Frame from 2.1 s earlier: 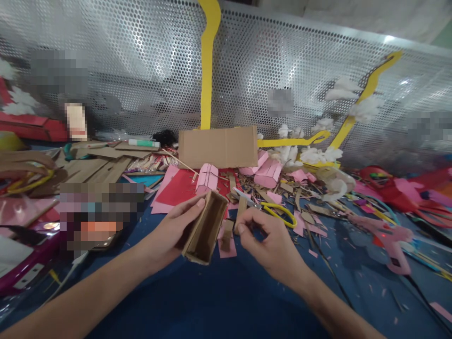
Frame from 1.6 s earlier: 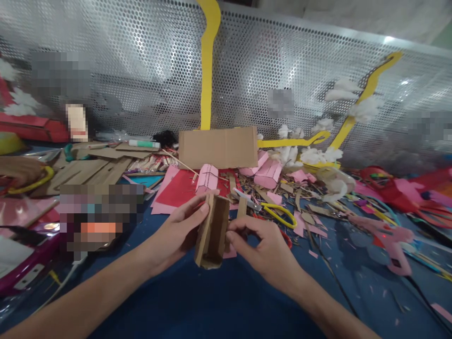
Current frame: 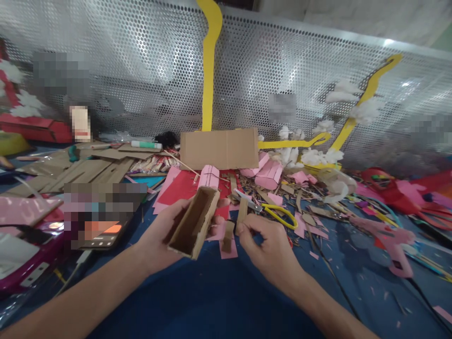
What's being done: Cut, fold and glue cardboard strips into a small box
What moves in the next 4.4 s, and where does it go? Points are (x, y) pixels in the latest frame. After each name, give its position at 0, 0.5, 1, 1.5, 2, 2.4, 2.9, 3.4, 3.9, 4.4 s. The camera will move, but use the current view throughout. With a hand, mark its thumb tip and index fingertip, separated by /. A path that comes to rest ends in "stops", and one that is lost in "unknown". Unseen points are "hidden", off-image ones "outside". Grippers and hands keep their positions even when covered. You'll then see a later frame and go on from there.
small brown cardboard box: (194, 223) (197, 225) (204, 238) (201, 238) (205, 246) (202, 239) (201, 236) (211, 245) (209, 253) (208, 251)
left hand: (203, 198)/(220, 200) (206, 200)/(220, 205) (221, 223)/(224, 214) (219, 221)/(228, 212) (223, 226)/(227, 215) (218, 219)/(227, 213) (218, 217)/(224, 211) (221, 223)/(227, 208) (231, 229)/(232, 216) (228, 229)/(231, 219)
right hand: (244, 230)/(249, 243) (238, 229)/(230, 231) (224, 242)/(221, 241) (245, 219)/(245, 225) (227, 236)/(221, 240) (262, 201)/(260, 219) (277, 193)/(273, 199) (225, 238)/(228, 247) (243, 226)/(245, 241) (232, 234)/(228, 230)

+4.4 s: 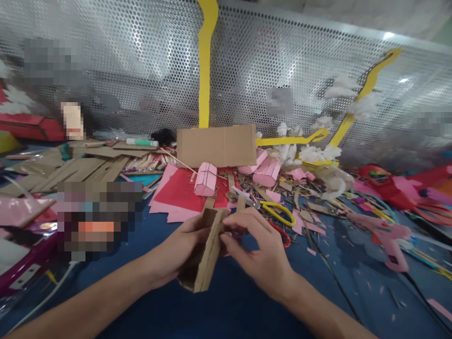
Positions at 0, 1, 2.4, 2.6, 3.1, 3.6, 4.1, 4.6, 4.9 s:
small brown cardboard box: (205, 250) (204, 244) (199, 229) (206, 226) (211, 215) (212, 216) (213, 216) stops
left hand: (225, 227)/(228, 216) (222, 223)/(227, 218) (209, 208)/(216, 207) (206, 210)/(215, 203) (214, 208)/(207, 185) (226, 231)/(218, 201) (230, 244)/(225, 217) (227, 243)/(225, 212) (222, 238)/(225, 207)
right hand: (229, 232)/(225, 228) (235, 226)/(233, 231) (251, 206)/(241, 208) (252, 204)/(253, 231) (232, 222)/(226, 226) (233, 227)/(230, 233) (238, 228)/(232, 232) (241, 233)/(236, 235) (236, 226)/(237, 233)

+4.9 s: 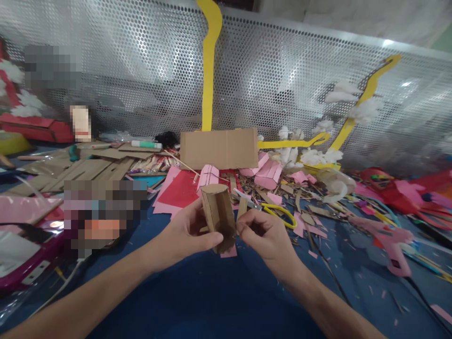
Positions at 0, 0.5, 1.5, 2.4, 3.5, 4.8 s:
small brown cardboard box: (219, 218) (211, 212) (221, 217) (225, 245) (209, 215) (209, 217)
left hand: (225, 238)/(227, 208) (220, 227)/(217, 207) (223, 244)/(222, 203) (235, 260)/(236, 216) (215, 210)/(222, 210) (215, 212)/(216, 210)
right hand: (238, 227)/(239, 235) (244, 218)/(246, 224) (246, 209)/(239, 198) (244, 234)/(237, 223) (292, 185)/(285, 188) unknown

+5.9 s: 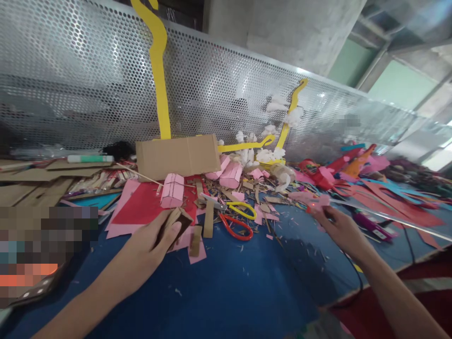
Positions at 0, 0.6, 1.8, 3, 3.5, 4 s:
small brown cardboard box: (173, 227) (177, 228) (181, 241) stops
pink hot glue gun: (316, 202) (238, 202) (245, 220) stops
left hand: (180, 221)/(182, 223) (177, 227)/(179, 230) (187, 241)/(189, 241) (188, 243)/(188, 244) stops
right hand: (310, 209)/(314, 217) (238, 208)/(239, 227) (240, 228)/(238, 232) (238, 225)/(243, 238) (240, 227)/(242, 234) (238, 226)/(244, 237)

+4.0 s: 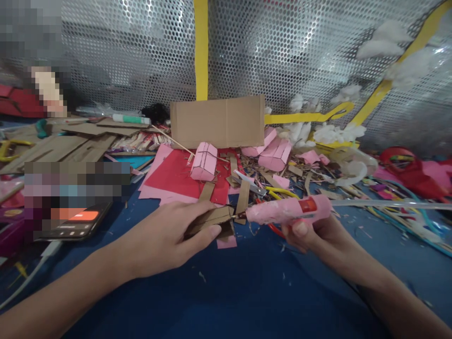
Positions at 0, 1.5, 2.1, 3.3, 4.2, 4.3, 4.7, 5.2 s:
right hand: (289, 222)/(291, 238) (292, 227)/(292, 238) (291, 226)/(294, 243) (292, 221)/(298, 244) (294, 220)/(285, 237) (295, 222)/(283, 236) (297, 222)/(292, 244) (297, 221)/(280, 239)

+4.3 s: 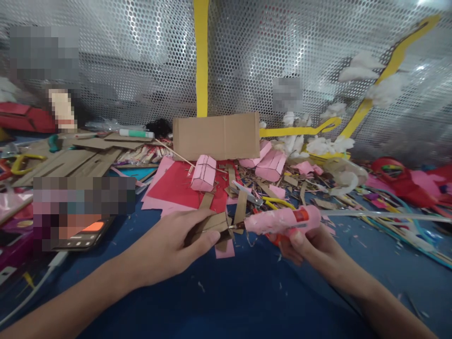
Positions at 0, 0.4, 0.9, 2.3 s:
small brown cardboard box: (210, 230) (211, 230) (212, 231) (215, 238)
left hand: (218, 232)/(217, 234) (219, 234)/(219, 234) (218, 234)/(220, 234) (223, 229)/(229, 234)
right hand: (288, 231)/(278, 245) (289, 230)/(287, 253) (289, 230)/(276, 248) (292, 238)/(292, 251)

